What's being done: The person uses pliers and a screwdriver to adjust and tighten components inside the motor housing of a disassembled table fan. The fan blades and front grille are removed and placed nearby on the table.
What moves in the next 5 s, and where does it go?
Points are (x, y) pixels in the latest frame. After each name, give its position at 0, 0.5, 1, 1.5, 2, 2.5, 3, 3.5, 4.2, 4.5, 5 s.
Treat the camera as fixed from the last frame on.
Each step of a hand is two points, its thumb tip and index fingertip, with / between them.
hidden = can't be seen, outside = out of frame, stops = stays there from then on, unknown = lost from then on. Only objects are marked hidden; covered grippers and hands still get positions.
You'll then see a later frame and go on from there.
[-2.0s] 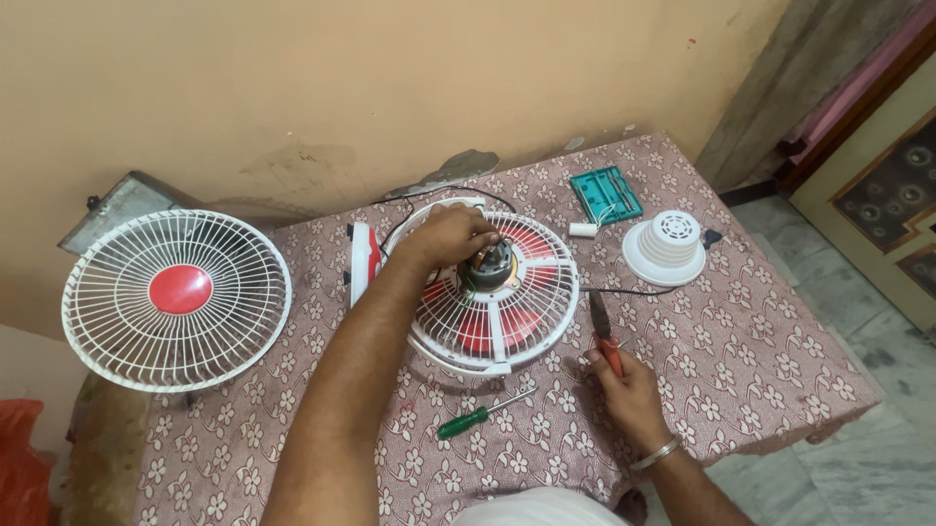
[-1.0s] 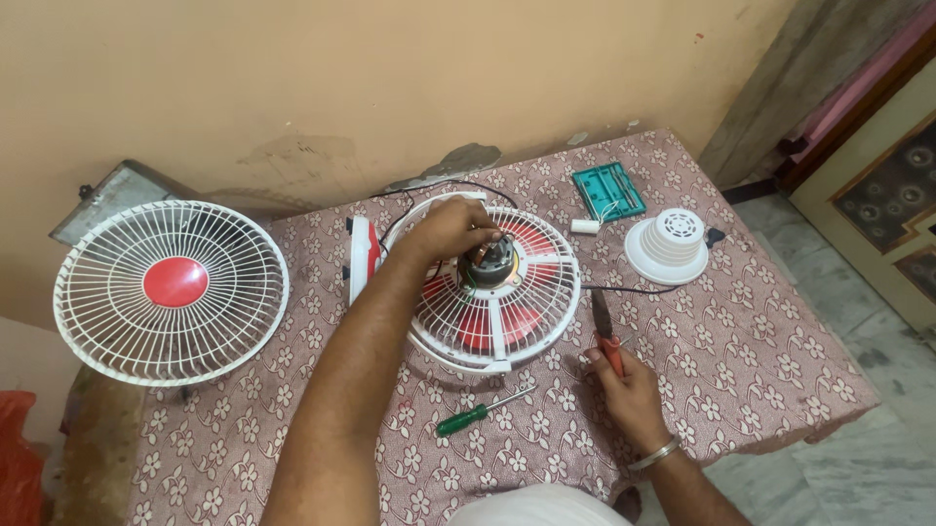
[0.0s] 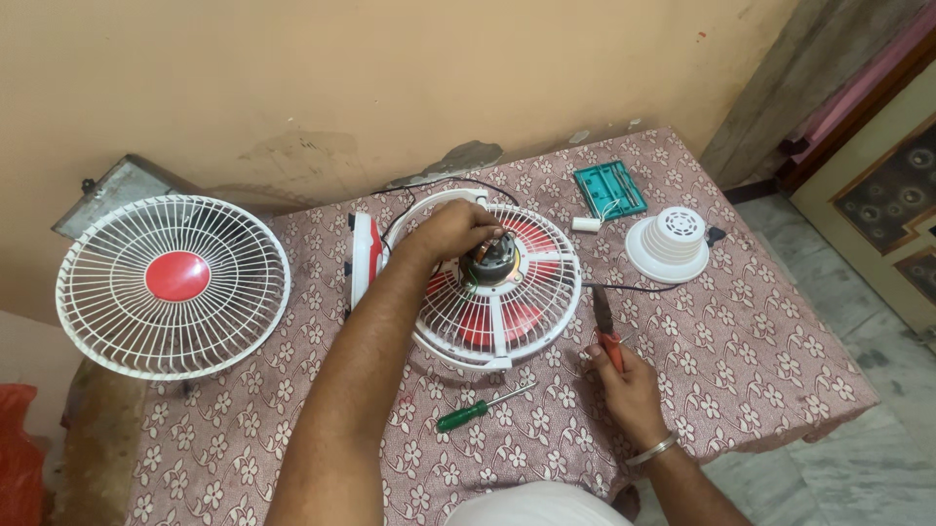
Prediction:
red-handled pliers: (608, 338) (611, 337) (610, 337) (610, 334) (609, 335) (609, 335) (607, 335) (565, 321) (517, 299) (515, 300) (560, 305)
left hand: (500, 234)/(499, 231) (501, 234)/(500, 231) (500, 236)/(506, 221) (494, 249)/(507, 237) (487, 259)/(494, 262) (494, 260)/(493, 252) (497, 259)/(497, 256) (494, 253)/(503, 240) (464, 258)/(483, 235) (468, 265)/(484, 237) (478, 263)/(489, 243)
right hand: (593, 350)/(591, 362) (594, 349)/(592, 362) (595, 350)/(592, 364) (595, 347)/(591, 359) (594, 347)/(591, 358) (595, 348)/(591, 357) (594, 346)/(590, 360) (561, 340)/(559, 349) (517, 309)/(512, 333) (515, 311)/(509, 335) (559, 317)/(545, 336)

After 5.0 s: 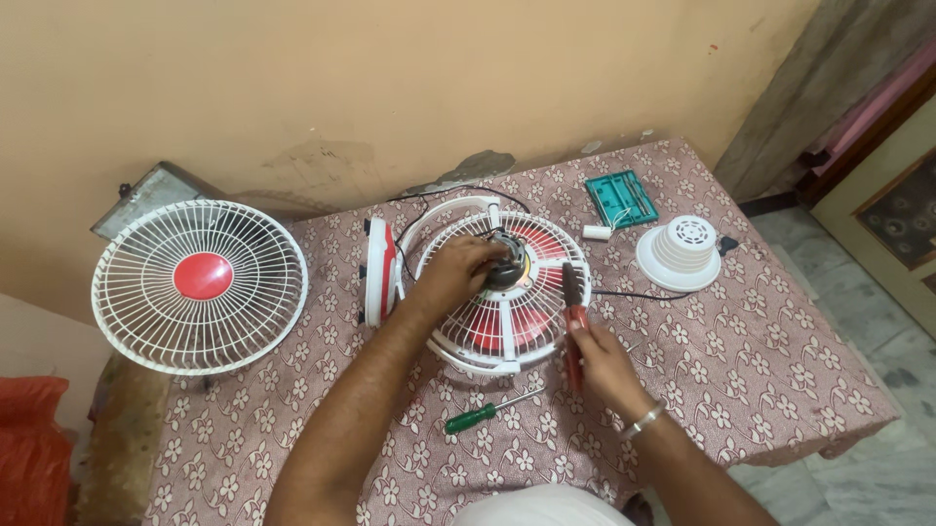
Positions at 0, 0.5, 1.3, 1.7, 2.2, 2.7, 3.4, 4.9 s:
red-handled pliers: (576, 314) (575, 365) (591, 396) (584, 408) (579, 407) (584, 406) (577, 405) (616, 396)
left hand: (495, 270)/(507, 251) (503, 270)/(504, 250) (503, 272)/(498, 248) (502, 272)/(495, 248) (466, 337)/(451, 309) (433, 341)/(419, 329) (442, 347)/(435, 360) (452, 353)/(440, 367)
right hand: (575, 326)/(560, 345) (573, 385)/(585, 396) (588, 416)/(599, 404) (582, 434)/(594, 419) (577, 434)/(596, 409) (578, 429)/(594, 404) (571, 424)/(591, 395) (614, 408)/(611, 415)

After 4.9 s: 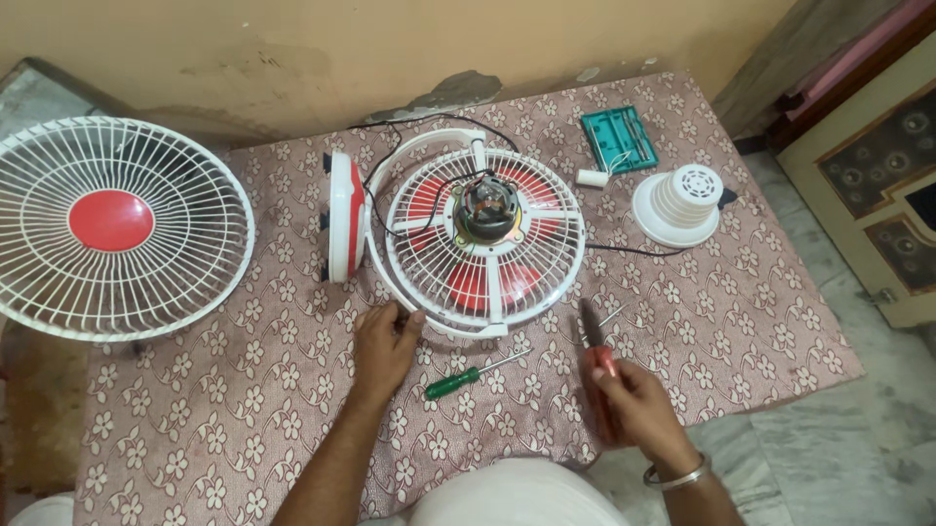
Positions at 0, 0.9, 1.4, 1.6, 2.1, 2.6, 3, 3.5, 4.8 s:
left hand: (425, 312)/(410, 325) (399, 308)/(393, 307) (501, 371)/(515, 358) (503, 366)/(511, 358) (506, 266)/(509, 255) (498, 225)/(506, 216) (500, 228)/(502, 226) (505, 230)/(505, 222) (493, 232)/(498, 223)

